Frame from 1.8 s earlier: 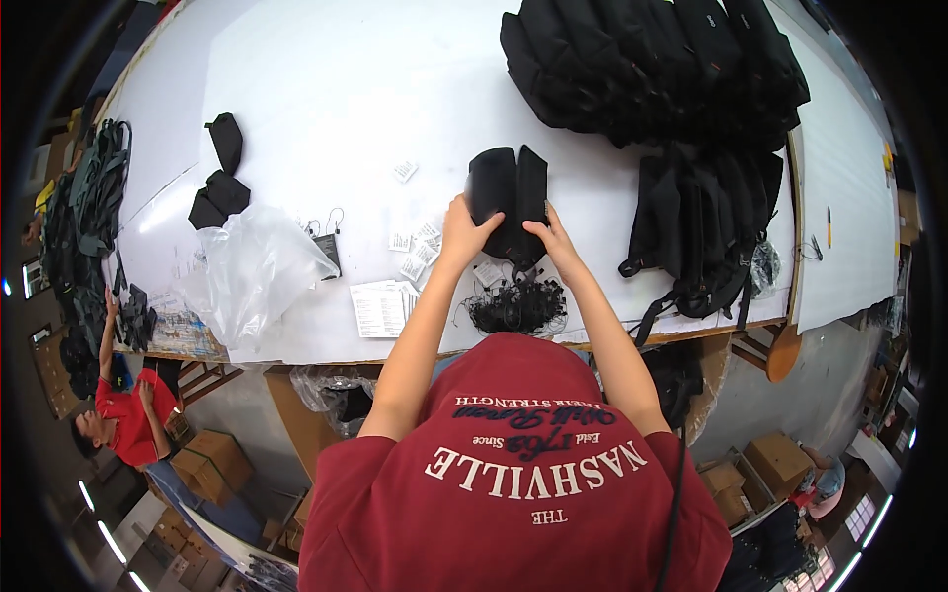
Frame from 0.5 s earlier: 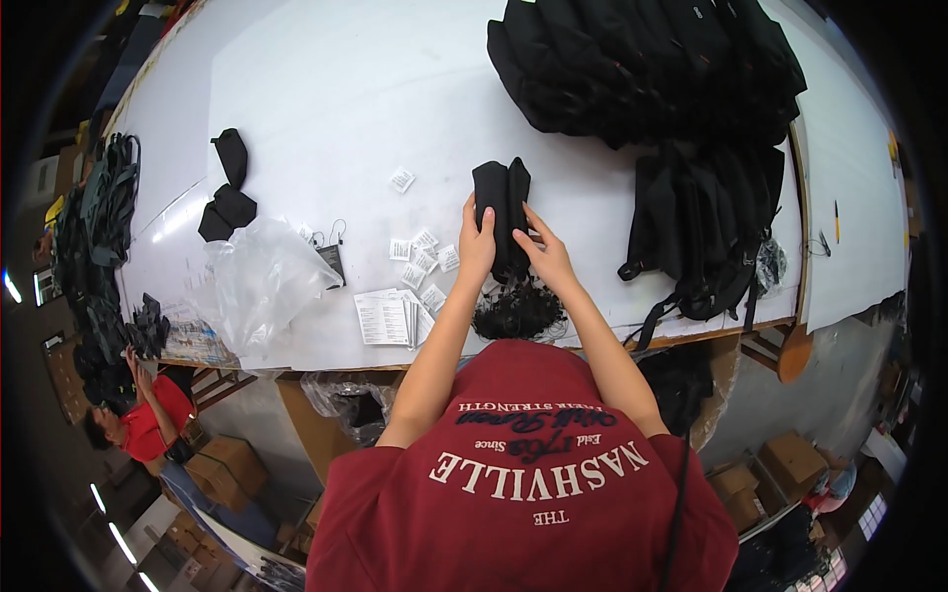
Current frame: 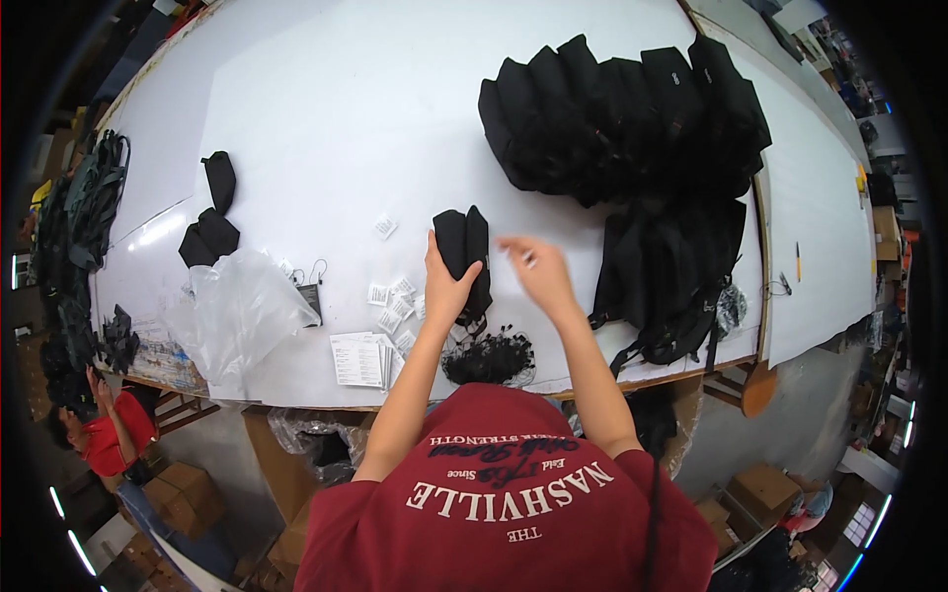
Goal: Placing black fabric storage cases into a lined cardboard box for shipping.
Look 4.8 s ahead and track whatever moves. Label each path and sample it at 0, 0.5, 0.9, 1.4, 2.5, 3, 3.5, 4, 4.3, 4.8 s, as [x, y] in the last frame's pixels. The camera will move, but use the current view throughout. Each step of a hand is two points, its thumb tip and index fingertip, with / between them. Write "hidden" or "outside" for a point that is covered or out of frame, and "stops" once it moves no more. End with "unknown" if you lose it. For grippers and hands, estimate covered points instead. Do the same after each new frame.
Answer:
black fabric case: [555, 96] [573, 83] [539, 248] [501, 255] [512, 255] [520, 254] [505, 253] stops
black fabric case: [585, 86] [605, 77] [578, 243] [542, 246] [542, 255] [547, 251] [526, 250] stops
black fabric case: hidden hidden hidden hidden hidden hidden [521, 104] [532, 93] [582, 155] [546, 257]
black fabric case: hidden hidden hidden hidden hidden hidden [561, 112] [571, 104] [617, 150] [577, 253]
left hand: [479, 263]/[429, 229] [483, 260]/[437, 225] [479, 258]/[446, 218] [496, 262]/[460, 219] [519, 263]/[473, 218] [502, 267]/[457, 214] [524, 269]/[495, 220] [530, 269]/[502, 222] unknown
right hand: [512, 246]/[507, 223] [588, 127]/[602, 99] [537, 313]/[558, 288] [529, 292]/[544, 281] [540, 281]/[558, 242] [515, 282]/[552, 244] [530, 270]/[540, 235] [531, 134]/[523, 106] [582, 225]/[608, 199] [552, 285]/[563, 274]

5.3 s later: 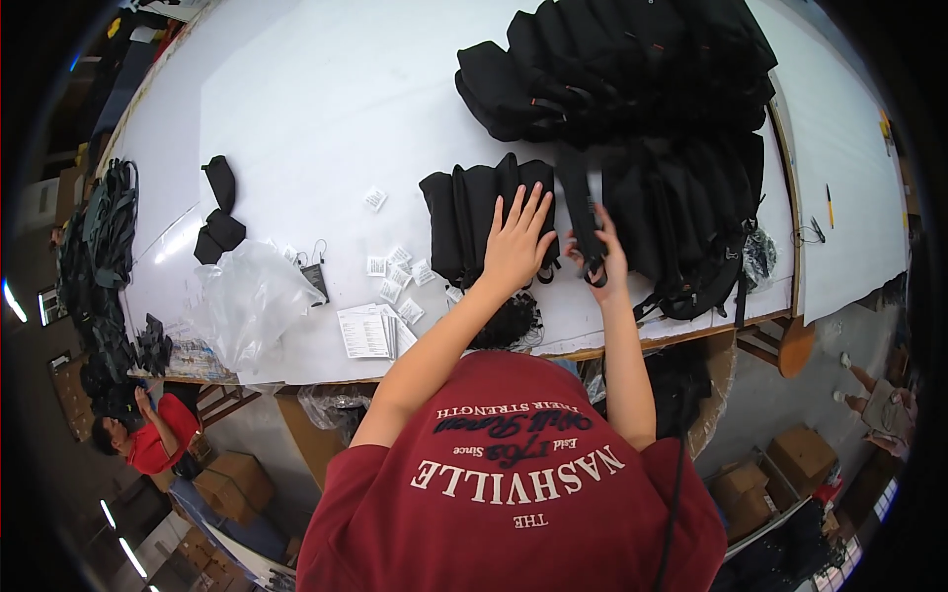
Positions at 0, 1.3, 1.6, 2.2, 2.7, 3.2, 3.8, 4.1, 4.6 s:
black fabric case: [536, 200] [486, 204] stops
black fabric case: [579, 207] [509, 200] stops
black fabric case: [490, 81] [490, 81] [500, 78] [543, 136] [539, 199] [539, 195] [530, 194] [517, 201] [521, 201]
black fabric case: hidden hidden hidden [583, 134] [567, 203] [567, 205] [555, 198] [541, 202] [545, 206]
left hand: [553, 235]/[549, 195] [532, 226]/[538, 194] [543, 225]/[548, 198] [531, 225]/[536, 198] [552, 219]/[553, 184] [556, 224]/[553, 186] [555, 230]/[562, 199] [547, 233]/[549, 201] [492, 137]/[464, 126]
right hand: [597, 233]/[592, 209] [538, 216]/[537, 190] [512, 126]/[488, 96] [584, 190]/[594, 166] [561, 234]/[565, 213] [590, 218]/[582, 202] [561, 216]/[557, 200] [554, 227]/[551, 210] [560, 215]/[558, 200]

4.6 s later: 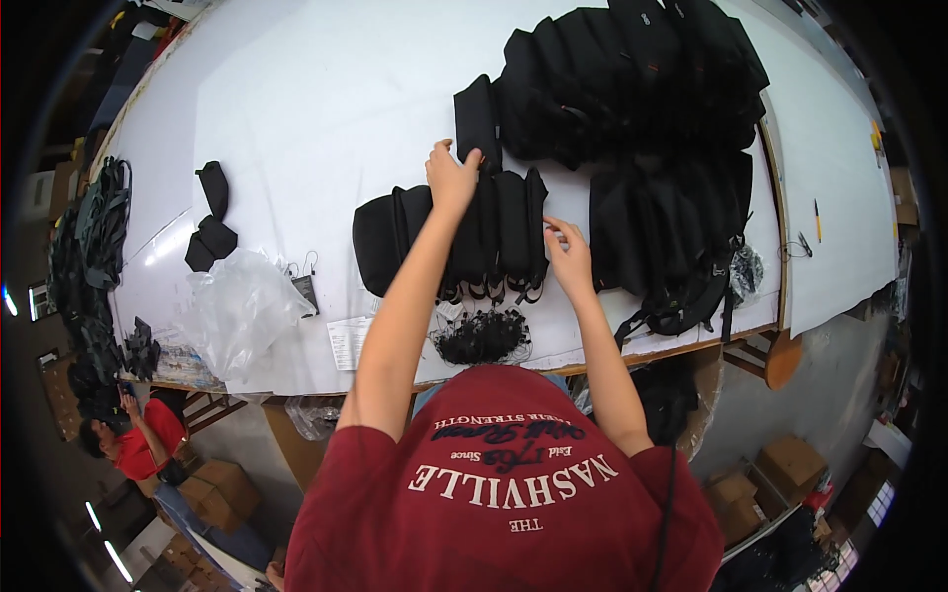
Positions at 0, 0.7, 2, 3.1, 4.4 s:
black fabric case: [476, 123] [471, 123] [569, 220] [553, 222] [549, 212]
left hand: [484, 155]/[457, 143] [457, 120]/[433, 119] [569, 242]/[544, 214] [557, 200]/[561, 184] [563, 228]/[568, 199]
right hand: [549, 233]/[548, 218] [542, 246]/[539, 222] [586, 225]/[566, 220] [538, 241]/[556, 221] [596, 233]/[586, 213]

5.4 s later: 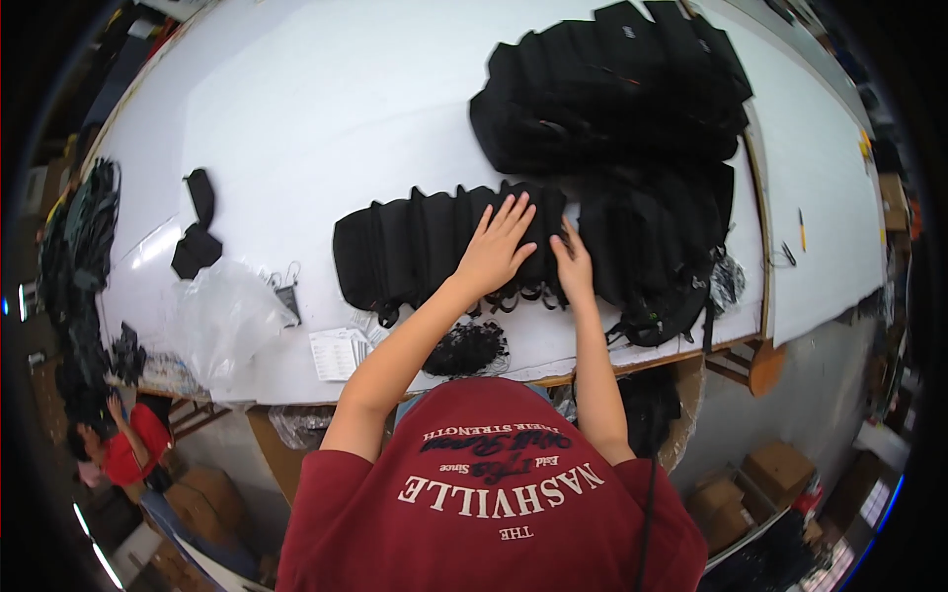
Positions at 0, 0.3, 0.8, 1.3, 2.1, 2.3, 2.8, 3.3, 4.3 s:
black fabric case: [354, 259] [354, 259] [374, 249] [419, 229] [354, 274] [252, 352] [247, 500] [329, 515] [342, 466]
black fabric case: [379, 253] [379, 253] [389, 250] [435, 230] [368, 274] [258, 351] [246, 499] [329, 510] [343, 463]
black fabric case: [398, 250] [398, 250] [410, 248] [450, 233] [388, 266] [272, 343] [247, 493] [332, 504] [347, 457]
black fabric case: [419, 243] [419, 243] [430, 243] [466, 232] [410, 260] [289, 333] [246, 486] [331, 498] [349, 451]
black fabric case: [440, 241] [440, 241] [451, 241] [486, 234] [435, 262] [313, 330] [246, 478] [334, 490] [352, 443]
black fabric case: [464, 232] [464, 232] [474, 240] [507, 233] [461, 263] [338, 330] [246, 467] [332, 483] [352, 437]
black fabric case: [483, 229] [483, 229] [495, 238] [524, 234] [484, 263] [356, 331] [242, 465] [331, 476] [353, 431]
black fabric case: [505, 228] [505, 228] [514, 237] [543, 234] [509, 261] [381, 326] [240, 456] [332, 466] [357, 424]
black fabric case: [526, 232] [526, 232] [526, 233] [559, 234] [515, 278] [367, 364] [225, 474] [322, 462] [351, 424]
black fabric case: [552, 234] [564, 231] [563, 231] [578, 229] [564, 243] [450, 289] [253, 414] [340, 443] [371, 409]
left hand: [528, 244]/[527, 204] [357, 253]/[327, 247] [402, 244]/[380, 235] [452, 239]/[426, 220] [408, 265]/[396, 237] [301, 336]/[289, 297] [265, 490]/[258, 482] [346, 501]/[349, 500] [363, 449]/[372, 447]
right hand: [553, 238]/[560, 219] [569, 231]/[569, 221] [548, 235]/[570, 219] [544, 243]/[556, 230] [511, 278]/[534, 243] [424, 322]/[448, 280] [281, 456]/[280, 420] [339, 467]/[347, 453] [356, 421]/[365, 405]

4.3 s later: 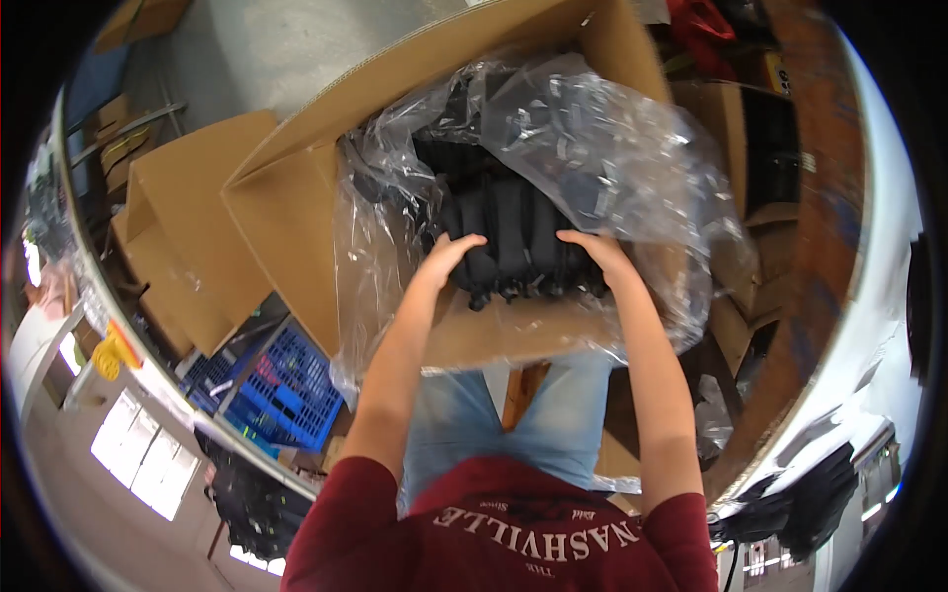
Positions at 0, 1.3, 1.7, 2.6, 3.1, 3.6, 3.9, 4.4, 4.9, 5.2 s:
left hand: [484, 240]/[478, 234] [529, 201]/[524, 191] [512, 197]/[499, 191] [510, 193]/[497, 190] [543, 205]/[517, 192] [540, 211]/[512, 202] [535, 198]/[510, 193] [536, 205]/[532, 193] [520, 200]/[512, 192] [542, 189]/[542, 161]
right hand: [561, 233]/[574, 219] [527, 211]/[519, 199] [549, 201]/[549, 190] [533, 206]/[519, 192] [593, 195]/[613, 182] [599, 198]/[614, 191] [603, 189]/[620, 180] [588, 207]/[598, 200] [529, 193]/[538, 190] [541, 203]/[548, 200]

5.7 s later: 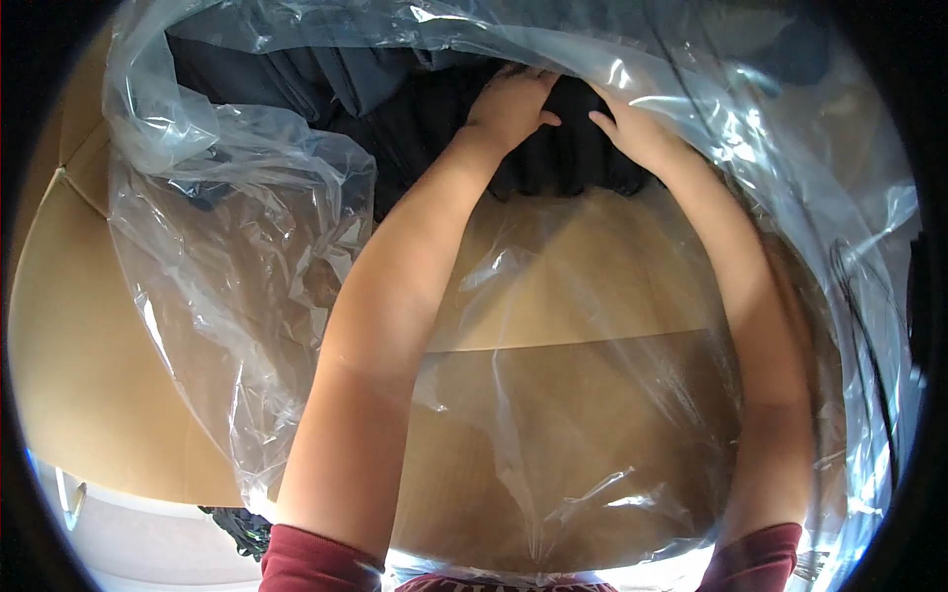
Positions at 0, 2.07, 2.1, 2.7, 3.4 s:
clear plastic box liner: [489, 266] hidden hidden hidden [430, 291]

